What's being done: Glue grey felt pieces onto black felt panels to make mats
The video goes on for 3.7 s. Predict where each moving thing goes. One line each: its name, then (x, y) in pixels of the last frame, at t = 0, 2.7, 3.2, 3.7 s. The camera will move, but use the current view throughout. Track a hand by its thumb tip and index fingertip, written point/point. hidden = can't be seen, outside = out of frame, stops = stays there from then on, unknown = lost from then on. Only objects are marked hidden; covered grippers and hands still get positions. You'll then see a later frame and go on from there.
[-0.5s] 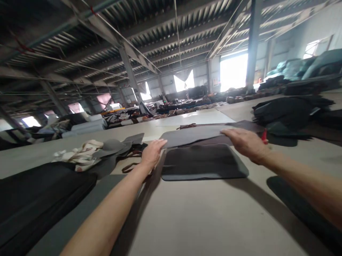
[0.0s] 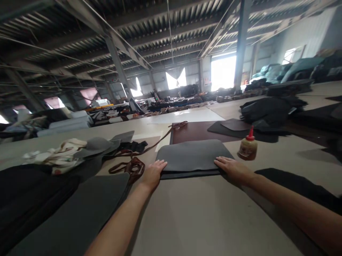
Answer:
grey felt mat with black backing: (192, 156) (193, 165) stops

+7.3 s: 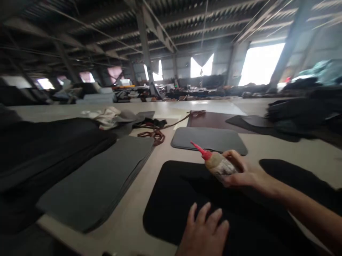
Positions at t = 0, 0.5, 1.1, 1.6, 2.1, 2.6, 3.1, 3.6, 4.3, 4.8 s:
glue bottle with red nozzle: (219, 165) (180, 199) (164, 216) (160, 217) (160, 210) (160, 203) (172, 165) (183, 155) (251, 162) (294, 169)
left hand: (227, 250)/(232, 231) outside/(231, 226) outside/(232, 218) outside/(231, 216) outside/(232, 227) outside/(232, 226) outside/(232, 229) outside/(230, 224) (209, 220)/(200, 195) (193, 203)/(186, 184)
right hand: (225, 180)/(220, 162) (193, 190)/(193, 181) (177, 209)/(174, 202) (172, 210)/(169, 206) (169, 203)/(169, 201) (171, 196)/(170, 193) (177, 160)/(178, 158) (185, 150)/(186, 148) (244, 153)/(244, 152) (283, 161)/(285, 161)

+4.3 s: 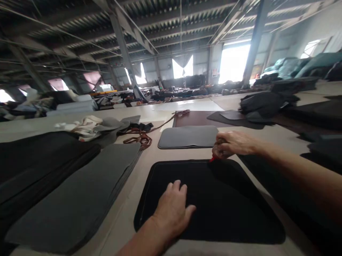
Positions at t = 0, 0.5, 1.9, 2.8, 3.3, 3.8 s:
glue bottle with red nozzle: (220, 151) (250, 152) (321, 245) (173, 216) (168, 202) (237, 142)
left hand: (194, 208)/(187, 189) (181, 197)/(174, 181) (180, 194)/(176, 174) (170, 180)/(175, 174) (171, 178)/(174, 175) (151, 162)/(154, 161)
right hand: (219, 145)/(219, 144) (248, 146)/(250, 146) (317, 238)/(303, 223) (175, 209)/(173, 205) (172, 198)/(168, 193) (243, 137)/(239, 137)

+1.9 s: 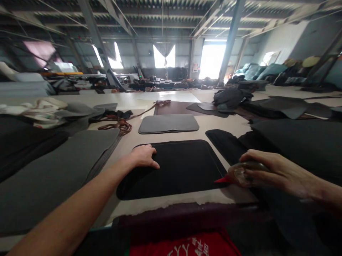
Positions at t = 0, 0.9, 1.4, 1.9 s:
glue bottle with red nozzle: (243, 175) (152, 177) (148, 169) (205, 121)
left hand: (159, 168)/(156, 154) (150, 157)/(155, 154) (151, 156)/(155, 154) (132, 143)/(134, 143)
right hand: (241, 171)/(237, 167) (154, 171)/(152, 170) (152, 165)/(148, 163) (209, 117)/(207, 118)

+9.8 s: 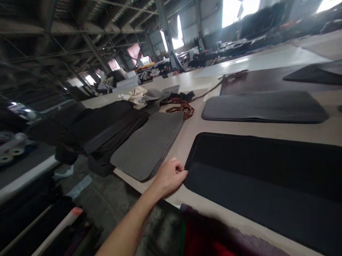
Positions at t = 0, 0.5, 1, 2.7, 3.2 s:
long dark fabric strip: (265, 201) (266, 202) (278, 205) (253, 184) (253, 184)
left hand: (184, 172)/(182, 175) (182, 173)/(181, 170) (272, 249)/(270, 194) unknown

